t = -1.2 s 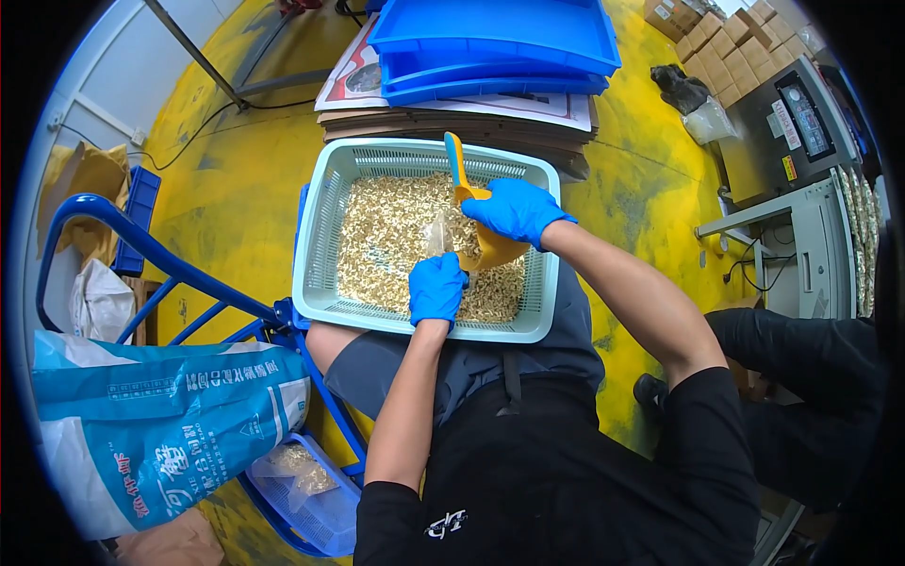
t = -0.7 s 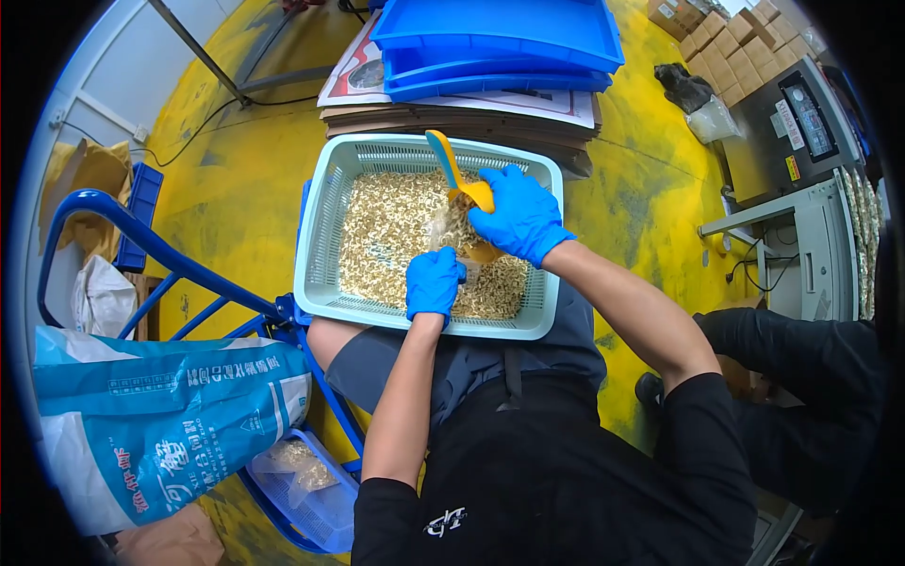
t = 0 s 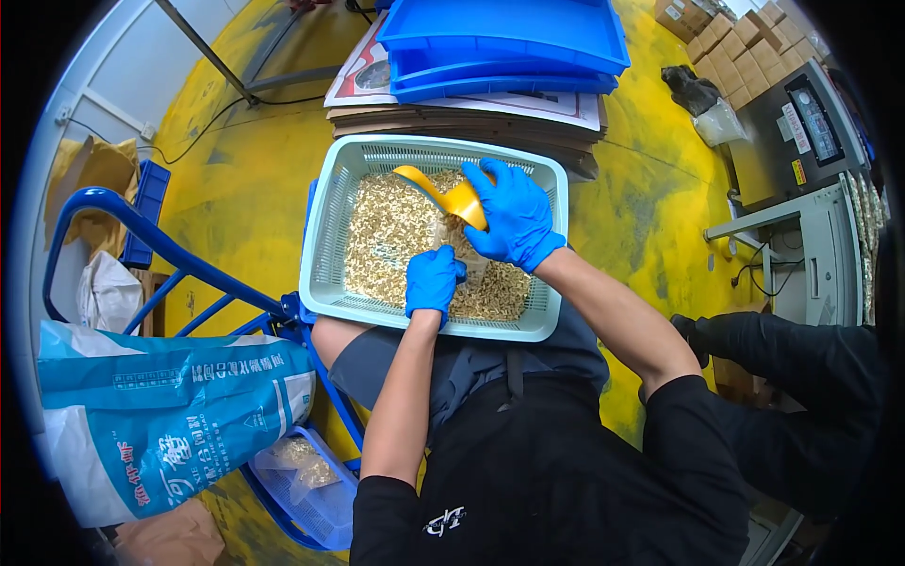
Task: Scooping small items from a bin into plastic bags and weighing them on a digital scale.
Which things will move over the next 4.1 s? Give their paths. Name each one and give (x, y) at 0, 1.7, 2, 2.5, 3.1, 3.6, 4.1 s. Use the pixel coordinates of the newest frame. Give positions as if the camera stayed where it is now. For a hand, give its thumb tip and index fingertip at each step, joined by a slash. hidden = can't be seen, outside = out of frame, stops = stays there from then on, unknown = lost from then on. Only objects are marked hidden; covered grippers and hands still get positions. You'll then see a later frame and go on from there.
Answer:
yellow scoop with teal handle: (464, 204) (445, 181) (453, 185) stops
left hand: (448, 249)/(457, 264) (440, 255)/(418, 266) (437, 232)/(419, 241) (426, 224)/(418, 248) (377, 241)/(358, 221) (427, 230)/(402, 209) (418, 260)/(412, 232)
right hand: (472, 219)/(471, 166) (443, 165)/(472, 140) (475, 236)/(504, 231) (506, 244)/(503, 265) (500, 240)/(509, 245) (503, 246)/(512, 263) (496, 253)/(503, 267)

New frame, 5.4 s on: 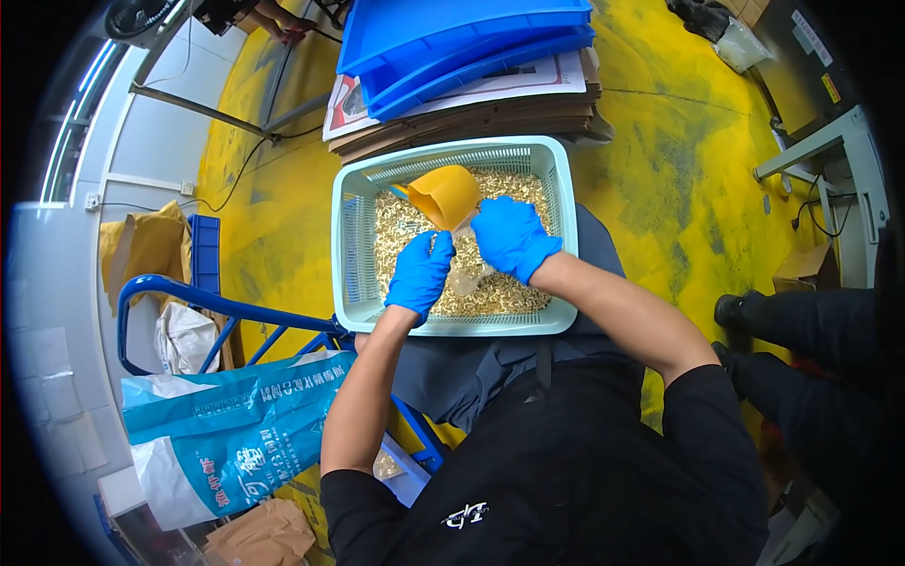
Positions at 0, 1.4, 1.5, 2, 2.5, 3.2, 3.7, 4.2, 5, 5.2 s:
clear plastic bag of brass parts: (465, 262) (467, 246) (467, 247) (476, 238) (464, 249) (463, 243) (472, 246) (467, 248) (459, 249) (458, 250)
left hand: (447, 234)/(448, 250) (455, 287)/(428, 278) (453, 284)/(426, 276) (451, 232)/(440, 242) (434, 234)/(437, 249) (468, 285)/(445, 278) (449, 209)/(440, 221) (422, 236)/(421, 240) (464, 229)/(488, 280) (483, 236)/(486, 274)
right hand: (484, 233)/(490, 228) (504, 240)/(494, 205) (505, 241)/(494, 206) (505, 237)/(505, 210) (506, 226)/(493, 218) (500, 234)/(491, 215) (495, 239)/(487, 213) (503, 236)/(494, 219) (498, 265)/(498, 262) (496, 268)/(496, 265)

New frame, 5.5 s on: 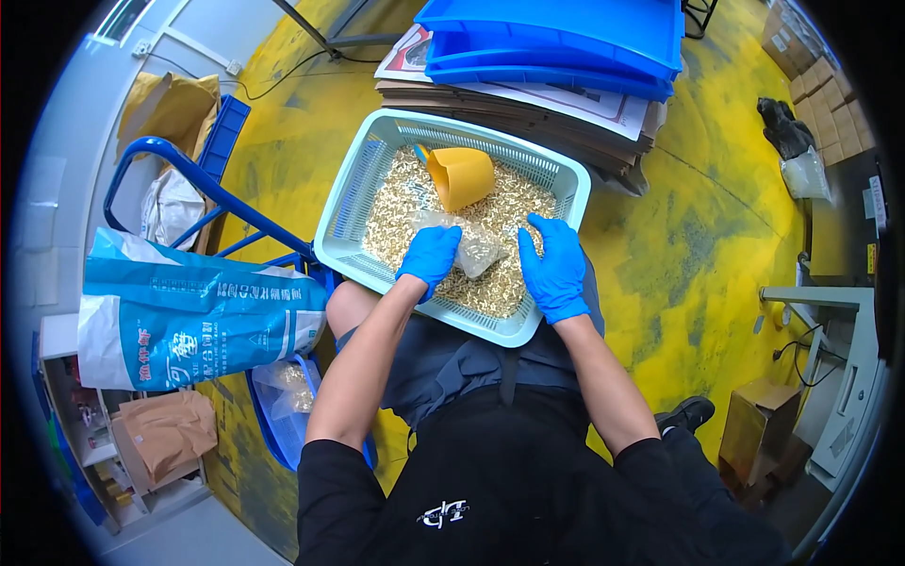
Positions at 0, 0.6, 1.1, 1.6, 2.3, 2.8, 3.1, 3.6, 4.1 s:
clear plastic bag of brass parts: (468, 245) (239, 312) (283, 457) (314, 424) (307, 415) (307, 415) (307, 415) hidden hidden
left hand: (454, 230)/(456, 248) (251, 316)/(258, 332) (285, 466)/(292, 477) (317, 422)/(320, 429) (276, 449)/(285, 451) (270, 458)/(280, 481) (232, 482)/(236, 486) (303, 385)/(305, 357) outside
right hand: (526, 234)/(533, 220) (535, 245)/(535, 232) (552, 241)/(551, 228) (558, 240)/(558, 227) (540, 242)/(539, 228) (531, 269)/(539, 249) (495, 432)/(519, 416) outside outside

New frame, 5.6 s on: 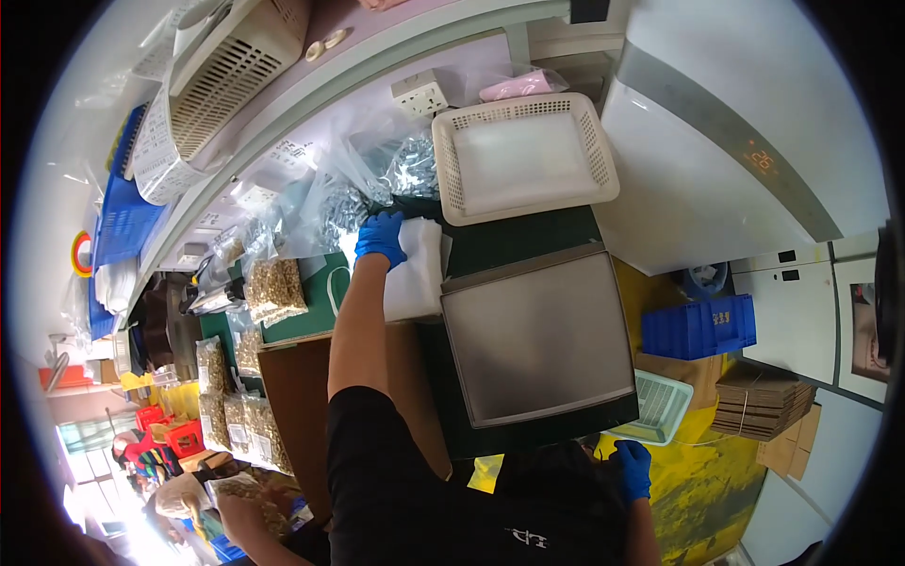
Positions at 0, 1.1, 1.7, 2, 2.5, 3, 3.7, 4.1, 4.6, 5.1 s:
stack of empty plastic bags: (402, 269) (403, 273) (367, 289) (500, 449) outside outside outside outside (317, 552) (319, 544)
left hand: (403, 255)/(401, 215) (400, 248)/(400, 239) (378, 228)/(380, 220) (462, 255)/(441, 226) outside outside outside outside (416, 559)/(416, 558) outside
right hand: (620, 447)/(618, 448) (626, 445)/(621, 444) (625, 441)/(620, 439) (645, 446)/(639, 446) (645, 539)/(619, 513) outside outside outside (308, 541)/(308, 536) (306, 533)/(298, 528)

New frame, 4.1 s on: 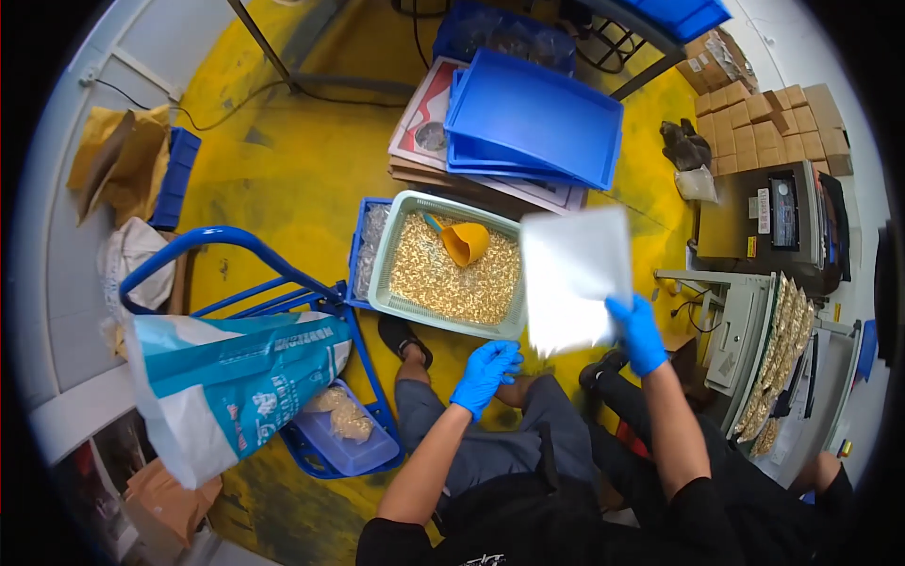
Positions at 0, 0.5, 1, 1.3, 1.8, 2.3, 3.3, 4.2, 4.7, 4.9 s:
yellow scoop with teal handle: (464, 242) (464, 242) (464, 242) (464, 242) (534, 234) (537, 287) stops
stack of empty plastic bags: (575, 279) (592, 125) (581, 127) (554, 151) stops
left hand: (512, 350)/(515, 347) (451, 295)/(445, 288) (406, 273)/(395, 262) (381, 271)/(361, 260) (373, 266)/(358, 264) (373, 259)/(362, 264) (411, 277)/(401, 283) (424, 284)/(415, 286) (375, 259)/(366, 261) (370, 256)/(360, 258)
right hand: (608, 305)/(605, 300) (610, 136)/(611, 138) (610, 135)/(625, 131) (482, 245)/(495, 213) (550, 248)/(547, 228) (552, 297)/(546, 279) (546, 293)/(541, 275) (548, 294)/(542, 276) (547, 298)/(542, 278) (550, 291)/(546, 269)

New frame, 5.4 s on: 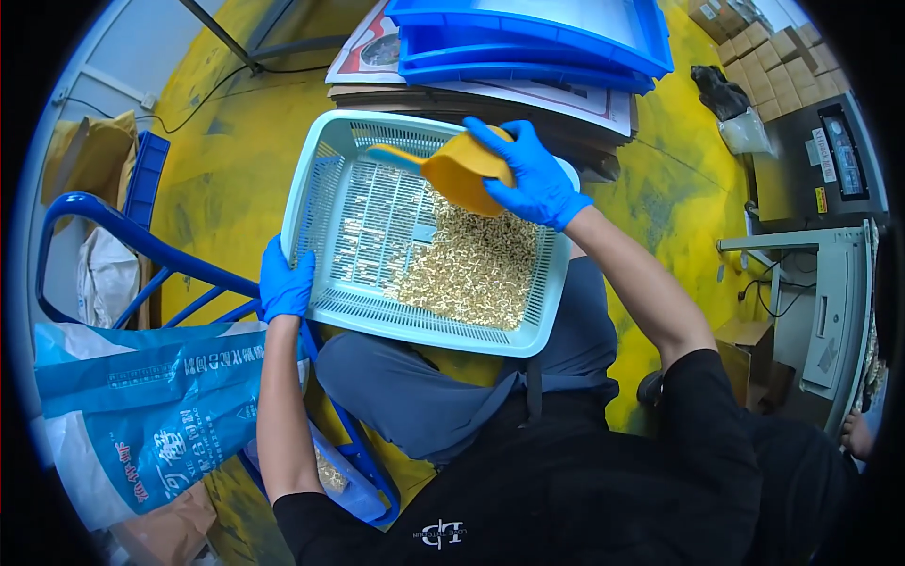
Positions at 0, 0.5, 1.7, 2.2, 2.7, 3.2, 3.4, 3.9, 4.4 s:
yellow scoop with teal handle: (464, 173) (451, 196) (505, 211) (499, 252) (495, 252) (505, 237) (510, 239) (517, 231) (530, 242)
left hand: (309, 251)/(286, 236) (431, 208)/(420, 193) (479, 283)/(434, 265) (480, 264)/(444, 258) (480, 255)/(457, 245) (458, 283)/(444, 268) (505, 308)/(455, 261) (498, 289)/(482, 287) (502, 224)/(501, 240)
right hand: (495, 179)/(484, 123) (472, 188)/(467, 129) (522, 228)/(504, 181) (502, 272)/(503, 224) (500, 256)/(511, 226) (527, 234)/(513, 220) (532, 236)/(512, 225) (539, 235)/(517, 216) (535, 253)/(521, 236)

